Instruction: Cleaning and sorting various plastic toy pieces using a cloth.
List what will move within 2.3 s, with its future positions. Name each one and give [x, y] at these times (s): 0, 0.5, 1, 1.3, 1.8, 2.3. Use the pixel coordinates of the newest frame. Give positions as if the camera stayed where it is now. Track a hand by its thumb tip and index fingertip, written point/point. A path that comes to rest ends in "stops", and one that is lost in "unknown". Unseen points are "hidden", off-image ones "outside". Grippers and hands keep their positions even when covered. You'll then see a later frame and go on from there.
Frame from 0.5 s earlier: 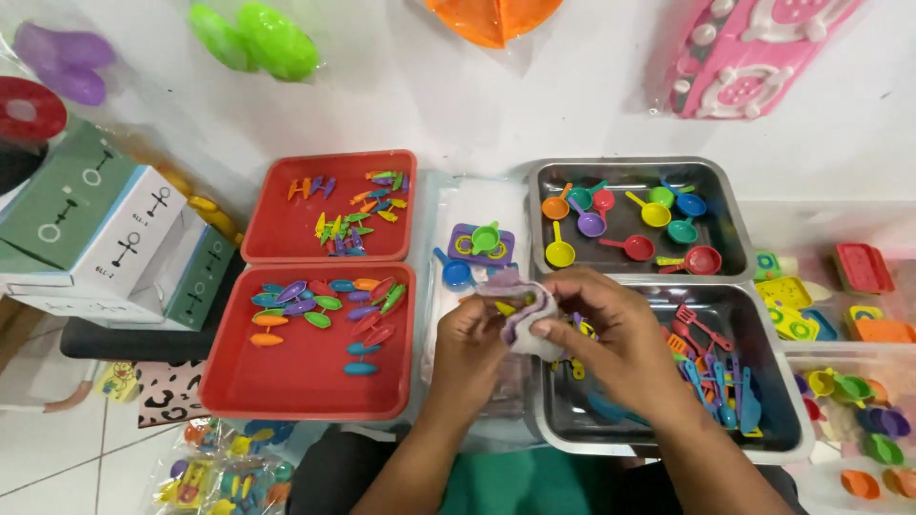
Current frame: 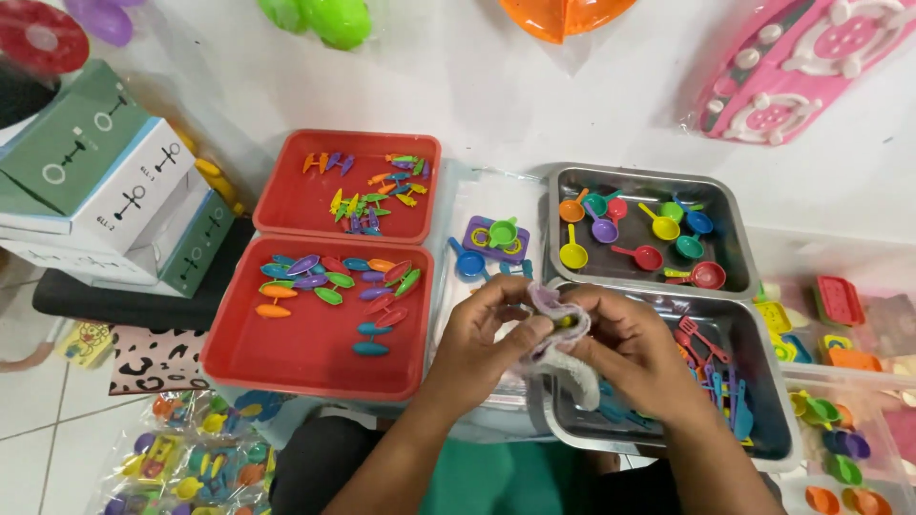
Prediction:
grey cloth with purple edge: [558, 340] [578, 356] [558, 345] [583, 357] [564, 335] [570, 316]
small yellow plastic toy piece: [563, 322] [552, 312] [542, 303] [539, 300] [534, 294] [549, 288]
left hand: [558, 323]/[549, 303] [552, 336]/[559, 314] [515, 305]/[548, 296] [536, 317]/[567, 306] [539, 307]/[528, 268] [527, 301]/[522, 285]
right hand: [560, 342]/[557, 328] [575, 334]/[568, 333] [559, 341]/[557, 317] [594, 310]/[591, 358] [558, 330]/[555, 323] [619, 280]/[585, 276]

